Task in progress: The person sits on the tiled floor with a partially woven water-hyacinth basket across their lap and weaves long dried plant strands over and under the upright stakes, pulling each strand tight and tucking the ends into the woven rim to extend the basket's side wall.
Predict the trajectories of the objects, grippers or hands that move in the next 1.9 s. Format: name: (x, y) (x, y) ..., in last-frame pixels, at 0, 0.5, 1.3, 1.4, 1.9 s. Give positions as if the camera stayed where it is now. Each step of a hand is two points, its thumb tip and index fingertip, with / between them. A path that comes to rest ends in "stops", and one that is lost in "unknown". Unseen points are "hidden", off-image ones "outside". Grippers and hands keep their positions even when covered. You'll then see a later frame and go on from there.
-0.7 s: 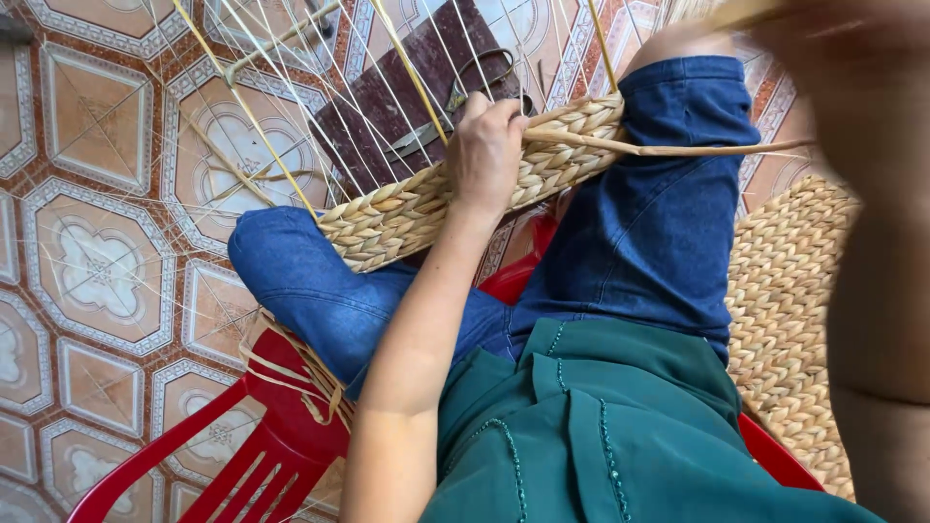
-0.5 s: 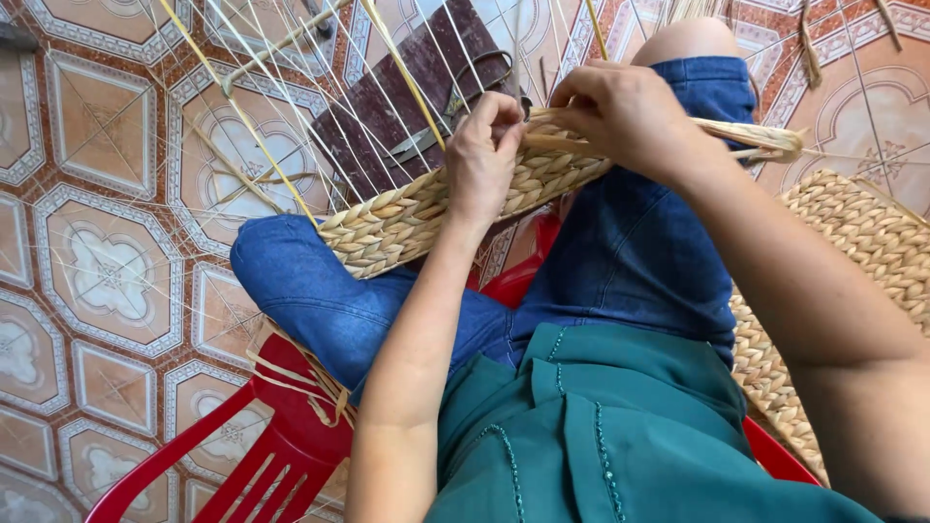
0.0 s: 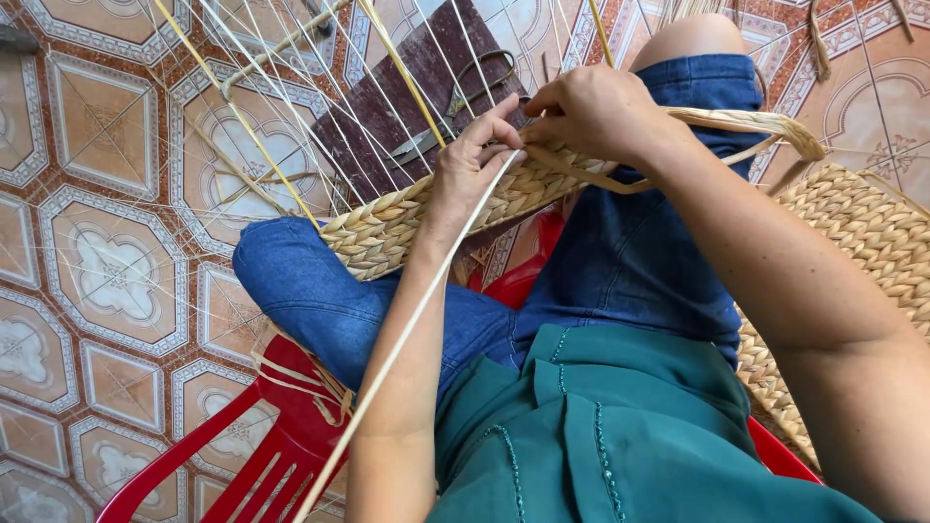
partly woven basket with stakes: (421, 208) (461, 200) (436, 203) stops
thin dried hyacinth strand: (639, 186) (726, 150) (534, 31) (536, 31) (746, 48)
thick dried hyacinth strand: (719, 119) (734, 123) (724, 97) (728, 126) (683, 171)
left hand: (520, 147)/(519, 142) (527, 117)/(526, 111) (528, 122)/(528, 108) (525, 116)/(527, 104) (542, 108)/(549, 104)
right hand: (534, 133)/(536, 111) (573, 155)/(582, 145) (541, 54)/(545, 48) (574, 26)/(569, 41) (591, 104)/(610, 86)

